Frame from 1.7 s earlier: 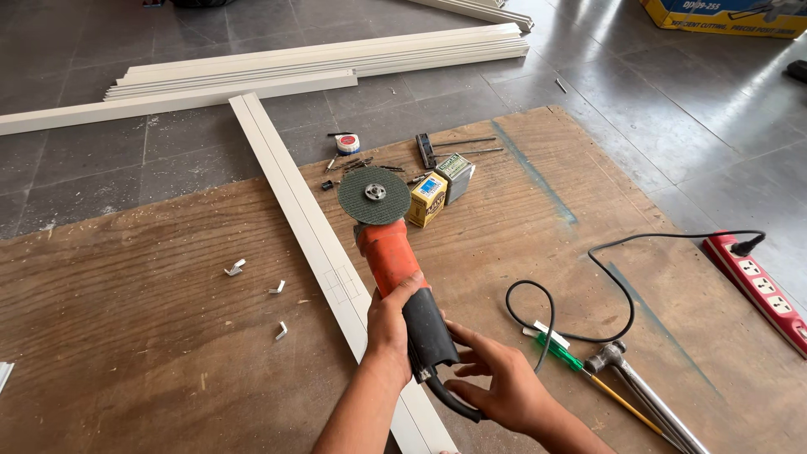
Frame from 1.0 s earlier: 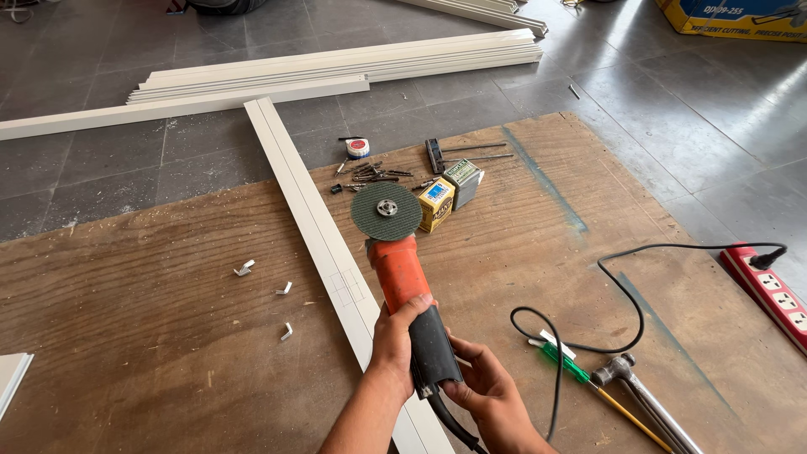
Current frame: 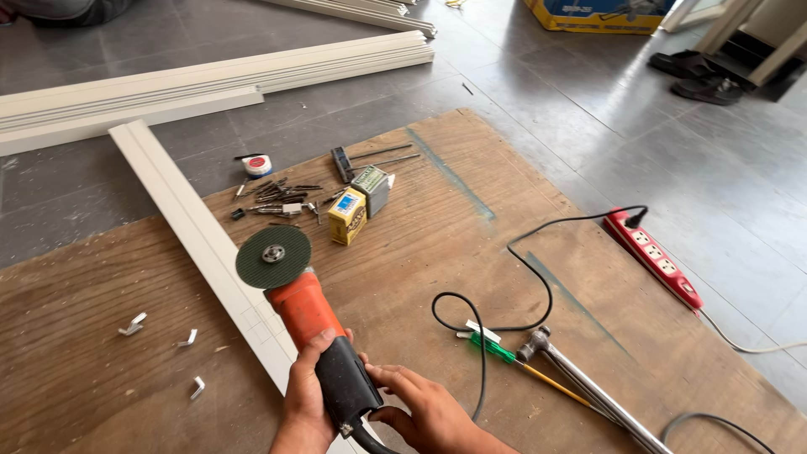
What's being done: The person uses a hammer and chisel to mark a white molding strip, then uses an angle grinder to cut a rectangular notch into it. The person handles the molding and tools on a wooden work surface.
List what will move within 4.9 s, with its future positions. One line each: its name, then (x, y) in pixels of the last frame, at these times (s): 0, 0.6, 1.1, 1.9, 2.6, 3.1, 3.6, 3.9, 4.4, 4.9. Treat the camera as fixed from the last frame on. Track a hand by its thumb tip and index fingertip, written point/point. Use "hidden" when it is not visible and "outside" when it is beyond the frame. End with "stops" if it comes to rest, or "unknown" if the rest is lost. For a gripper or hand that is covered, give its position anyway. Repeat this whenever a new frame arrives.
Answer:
orange and black angle grinder: (313, 325) (334, 310) (411, 253) (451, 219) (439, 234) (438, 243) (433, 258) (421, 281) (371, 288) (298, 349)
left hand: (324, 333)/(347, 335) (350, 319)/(364, 322) (427, 265)/(427, 275) (463, 221)/(459, 242) (451, 239)/(452, 259) (448, 245)/(441, 261) (437, 264)/(441, 278) (419, 293)/(434, 297) (379, 354)/(376, 363) (300, 368)/(304, 353)
right hand: (375, 422)/(369, 370) (386, 404)/(384, 363) (581, 245)/(584, 239) (638, 215)/(636, 210) (637, 219)/(637, 216) (634, 224)/(639, 221) (565, 233)/(568, 226) (433, 274)/(408, 284) (361, 294)/(367, 294) (275, 363)/(290, 349)

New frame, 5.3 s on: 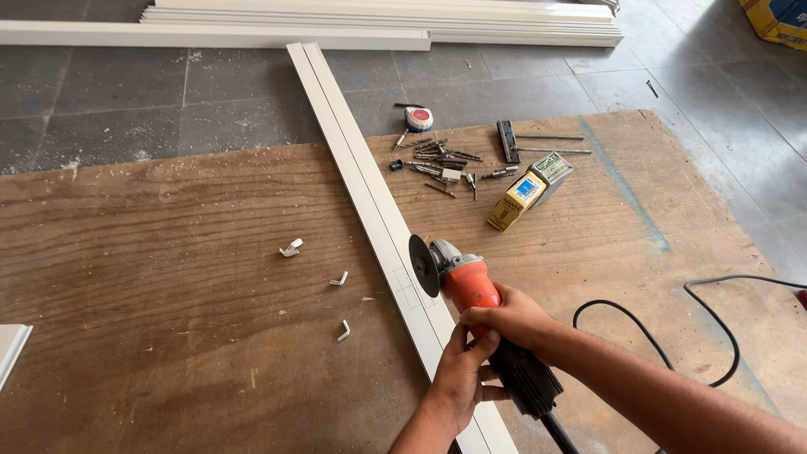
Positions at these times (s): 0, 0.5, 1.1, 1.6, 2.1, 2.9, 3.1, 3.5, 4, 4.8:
orange and black angle grinder: (480, 308) (472, 305) (471, 306) (470, 305) (470, 304) (468, 304) (469, 302) (467, 302) (466, 300) (468, 307)
left hand: (494, 327)/(484, 313) (482, 321)/(481, 313) (482, 324)/(477, 316) (482, 323)/(475, 315) (482, 322)/(474, 316) (480, 322)/(474, 314) (479, 321)/(473, 312) (478, 320)/(471, 311) (477, 318)/(470, 311) (480, 325)/(471, 316)

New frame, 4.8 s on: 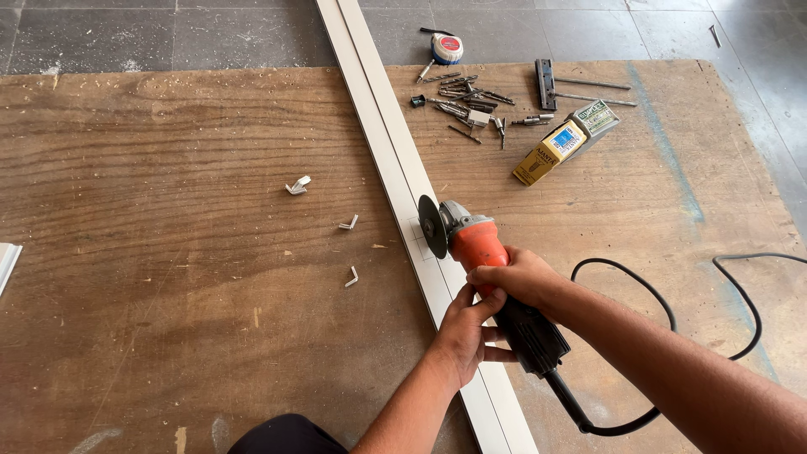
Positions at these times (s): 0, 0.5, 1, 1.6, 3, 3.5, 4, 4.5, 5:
left hand: (501, 285)/(487, 275) (507, 292)/(493, 281) (507, 295)/(494, 284) (515, 291)/(504, 275) (510, 285)/(499, 277) (508, 285)/(496, 274) (508, 280)/(495, 272) stops

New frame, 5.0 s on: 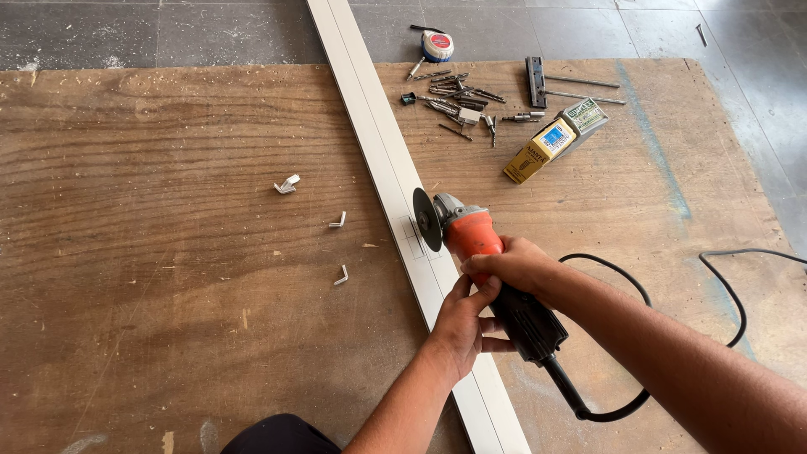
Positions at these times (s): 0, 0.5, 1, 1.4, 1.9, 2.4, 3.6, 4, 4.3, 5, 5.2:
orange and black angle grinder: (482, 255) (483, 250) (482, 255) (483, 258) (485, 264) (488, 271) (506, 262) (501, 261) stops
left hand: (496, 273)/(483, 265) (496, 271)/(486, 263) (492, 273)/(483, 265) (496, 276)/(489, 268) (499, 284)/(487, 274) (503, 291)/(488, 281) (521, 283)/(508, 272) (513, 280)/(502, 270) stops
right hand: (469, 269)/(480, 258) (468, 266)/(480, 257) (466, 268)/(477, 259) (468, 272)/(478, 264) (469, 278)/(481, 270) (472, 286)/(484, 277) (490, 275)/(498, 267) (483, 275)/(492, 266) stops

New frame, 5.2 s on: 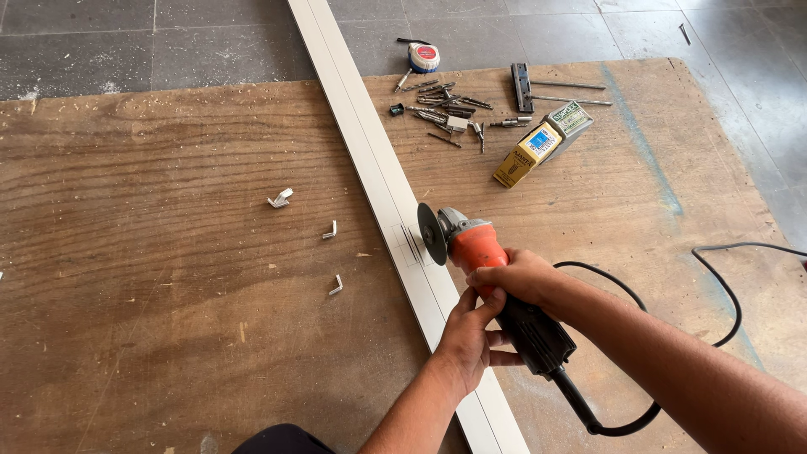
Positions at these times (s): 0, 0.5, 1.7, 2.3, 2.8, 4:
orange and black angle grinder: (490, 267) (488, 266) (483, 262) (489, 270) (490, 276) (464, 261)
left hand: (500, 283)/(492, 277) (497, 284)/(487, 276) (492, 277)/(484, 272) (498, 286)/(492, 280) (498, 293)/(493, 287) (474, 279)/(469, 272)
right hand: (473, 281)/(484, 271) (471, 280)/(481, 269) (467, 274)/(477, 266) (471, 283)/(483, 275) (474, 291)/(486, 284) (449, 276)/(461, 268)

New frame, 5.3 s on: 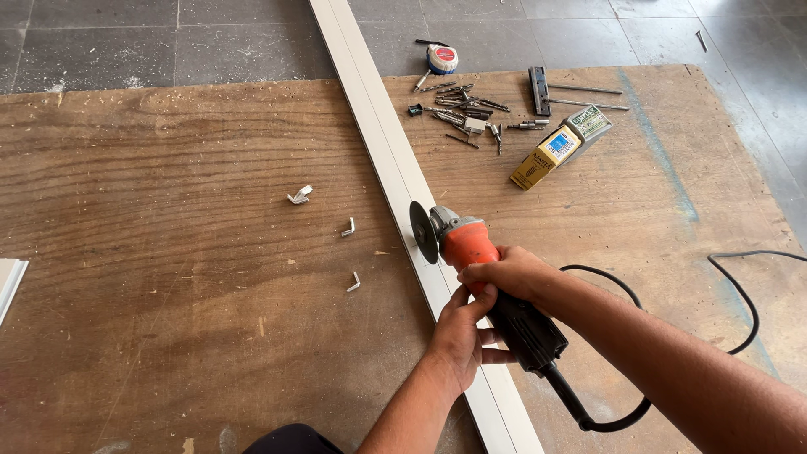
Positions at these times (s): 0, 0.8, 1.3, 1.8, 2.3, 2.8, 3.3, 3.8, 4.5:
orange and black angle grinder: (480, 265) (476, 261) (476, 260) (474, 258) (474, 257) (476, 261) (478, 269) (484, 279) (487, 287)
left hand: (491, 281)/(486, 276) (485, 277)/(483, 271) (484, 275)/(482, 270) (483, 273)/(480, 270) (484, 274)/(480, 270) (485, 277)/(484, 273) (489, 284)/(487, 280) (495, 297)/(495, 291) (499, 305)/(493, 300)
right hand: (466, 278)/(474, 271) (461, 275)/(473, 266) (460, 273)/(470, 264) (458, 272)/(470, 264) (460, 273)/(470, 264) (461, 275)/(472, 268) (464, 283)/(476, 277) (468, 293)/(480, 286) (472, 301)/(484, 293)

